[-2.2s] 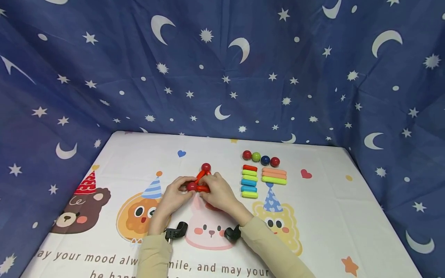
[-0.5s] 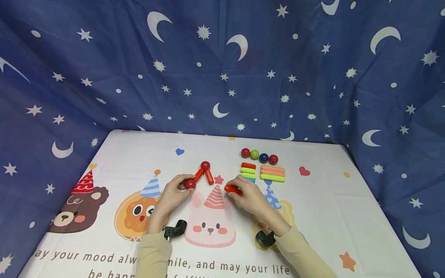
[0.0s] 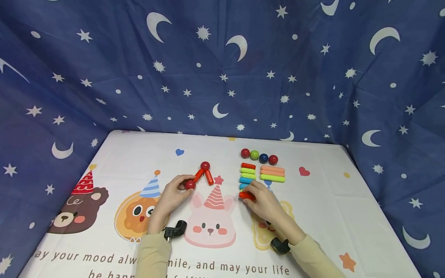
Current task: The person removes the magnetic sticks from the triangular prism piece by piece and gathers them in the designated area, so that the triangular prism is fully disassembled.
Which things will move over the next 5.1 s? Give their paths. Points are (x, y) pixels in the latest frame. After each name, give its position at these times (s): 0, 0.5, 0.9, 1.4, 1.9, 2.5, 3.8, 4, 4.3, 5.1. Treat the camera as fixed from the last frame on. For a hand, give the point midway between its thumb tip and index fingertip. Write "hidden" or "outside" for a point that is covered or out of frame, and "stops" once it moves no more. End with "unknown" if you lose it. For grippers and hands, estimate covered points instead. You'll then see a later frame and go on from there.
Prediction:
short red magnetic stick: (209, 177) (209, 177) (209, 177) (209, 177) (209, 177) (208, 175) (212, 171) (213, 169) (214, 170) (218, 171)
right hand: (242, 197) (247, 200) (249, 199) (249, 197) (234, 180) (210, 172) (209, 170) (210, 170) (210, 170) (213, 170)

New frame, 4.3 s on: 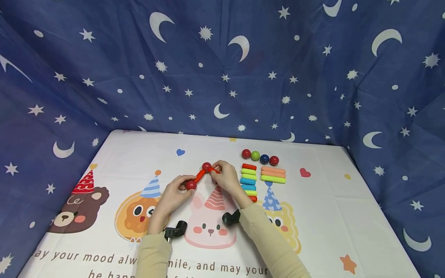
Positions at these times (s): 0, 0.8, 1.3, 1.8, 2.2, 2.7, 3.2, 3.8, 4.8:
short red magnetic stick: (216, 170) (219, 171) (231, 180) (246, 193) (250, 202) (248, 205) stops
right hand: (211, 170) (214, 170) (227, 180) (242, 193) (247, 203) (251, 205) (252, 201) (237, 183) (206, 172)

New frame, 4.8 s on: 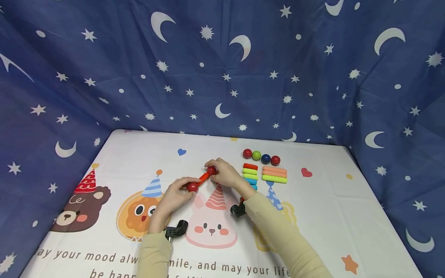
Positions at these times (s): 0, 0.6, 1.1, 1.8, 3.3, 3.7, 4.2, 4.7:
red magnetic ball: (211, 171) (212, 171) (215, 171) (237, 167) (286, 162) stops
right hand: (207, 172) (208, 173) (210, 173) (233, 167) (284, 161) (284, 161) (288, 157) (270, 154)

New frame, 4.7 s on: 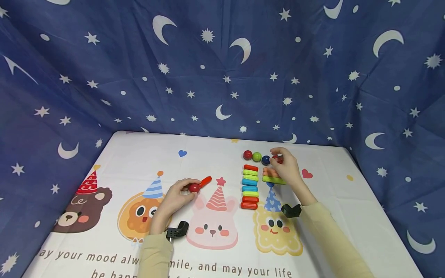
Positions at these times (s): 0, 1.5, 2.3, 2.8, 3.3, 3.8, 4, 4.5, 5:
short red magnetic stick: (205, 181) (208, 183) (211, 186) (222, 188) (244, 201) (251, 211) stops
red magnetic ball: (194, 188) (197, 187) (199, 187) (198, 186) (199, 187) (199, 188) (199, 188) (202, 188) (214, 185)
left hand: (197, 188) (199, 183) (201, 185) (200, 186) (201, 187) (201, 188) (201, 188) (204, 187) (214, 183)
right hand: (270, 155) (202, 185) (205, 186) (218, 187) (239, 201) (248, 212) (251, 213) (252, 211) (229, 192)

